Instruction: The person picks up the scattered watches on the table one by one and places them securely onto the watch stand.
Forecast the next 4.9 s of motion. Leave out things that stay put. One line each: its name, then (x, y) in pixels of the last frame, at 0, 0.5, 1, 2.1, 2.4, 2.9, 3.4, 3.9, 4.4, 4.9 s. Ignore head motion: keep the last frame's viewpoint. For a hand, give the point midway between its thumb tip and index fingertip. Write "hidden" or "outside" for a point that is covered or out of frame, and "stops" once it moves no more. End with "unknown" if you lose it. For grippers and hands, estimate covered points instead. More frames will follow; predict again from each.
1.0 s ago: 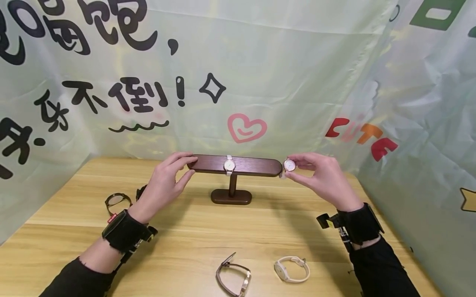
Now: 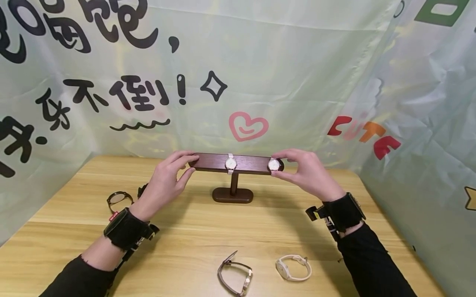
small white-dial watch with pale strap: (274, 165) (265, 165) (257, 165) (254, 165) (248, 165) (245, 165) stops
right hand: (276, 167) (267, 167) (260, 167) (255, 168) (250, 167) stops

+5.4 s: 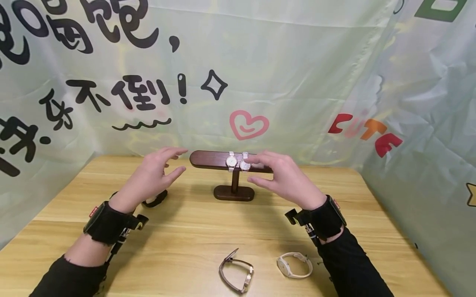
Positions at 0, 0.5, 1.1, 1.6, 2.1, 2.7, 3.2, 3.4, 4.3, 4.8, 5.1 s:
large white-dial watch with brown strap: (237, 273) (237, 273) (237, 273) (237, 273) (237, 273) (235, 272) (230, 264) (226, 260) (226, 254) (224, 249) (229, 240)
left hand: (188, 159) (177, 165) (167, 177) (164, 182) (166, 183) (167, 184) (168, 184) (168, 184) (171, 183) (176, 184) (186, 188)
right hand: (250, 172) (243, 191) (237, 212) (233, 220) (235, 244) (246, 283) (237, 272) (234, 267) (240, 260) (236, 252) (237, 248)

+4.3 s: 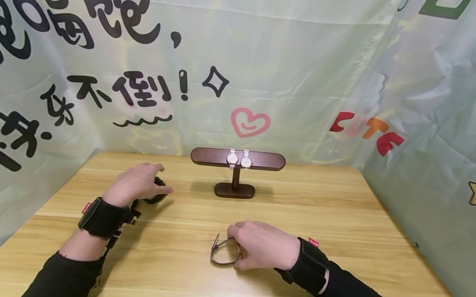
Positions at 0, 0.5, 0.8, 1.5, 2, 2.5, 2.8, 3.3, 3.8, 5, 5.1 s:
large white-dial watch with brown strap: (226, 251) (225, 246) (229, 238) (241, 213) (241, 207) (238, 203) (238, 198) (237, 198) (234, 195) (221, 183) (219, 180)
left hand: (171, 180) (176, 181) (186, 185) (217, 202) (234, 208) (235, 206) (233, 202) (237, 199) (237, 198) (225, 187) (222, 184)
right hand: (240, 257) (237, 249) (237, 245) (239, 216) (240, 210) (238, 206) (239, 203) (239, 200) (239, 201) (253, 183) (260, 177)

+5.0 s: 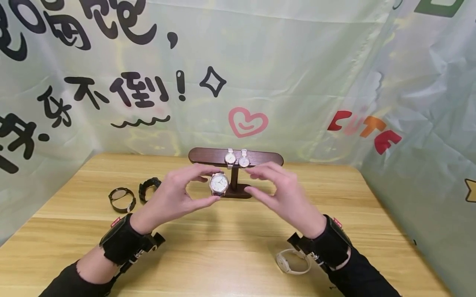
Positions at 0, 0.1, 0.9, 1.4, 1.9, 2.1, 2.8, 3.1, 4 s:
large white-dial watch with brown strap: (219, 183) (216, 180) (196, 163) (179, 160) (175, 154) (177, 153) (186, 154) (189, 154) (195, 153)
left hand: (223, 186) (220, 184) (198, 166) (183, 162) (180, 158) (182, 157) (190, 158) (193, 158) (200, 157)
right hand: (250, 183) (258, 176) (277, 162) stops

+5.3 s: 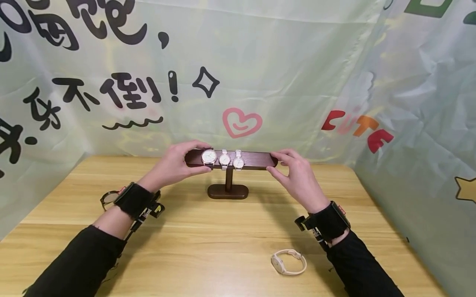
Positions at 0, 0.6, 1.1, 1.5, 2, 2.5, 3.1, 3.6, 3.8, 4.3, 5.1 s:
left hand: (214, 159) (217, 160) (217, 160) (217, 159) (213, 159) (196, 155) (178, 155) (166, 163) (162, 166) (157, 178) (155, 189)
right hand: (273, 162) (273, 162) (273, 162) (273, 162) (273, 162) (274, 162) (272, 162) (266, 168) (263, 171) (250, 185) (234, 215)

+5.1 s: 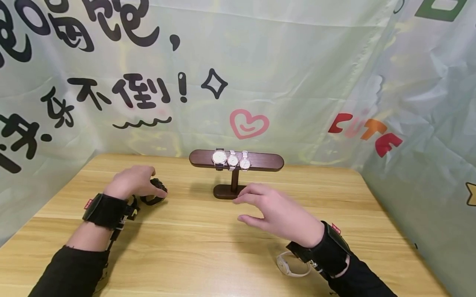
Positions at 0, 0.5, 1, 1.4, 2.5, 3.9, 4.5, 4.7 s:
chunky black sports watch: (154, 192) (155, 192) (156, 191) (155, 191) (160, 152) (182, 143) (200, 156) (206, 161)
left hand: (162, 187) (160, 194) (160, 193) (161, 192) (163, 153) (184, 145) (200, 159) (206, 164)
right hand: (241, 214) (237, 227) (234, 231) (234, 232) (235, 229) (236, 215) (239, 203) (241, 198)

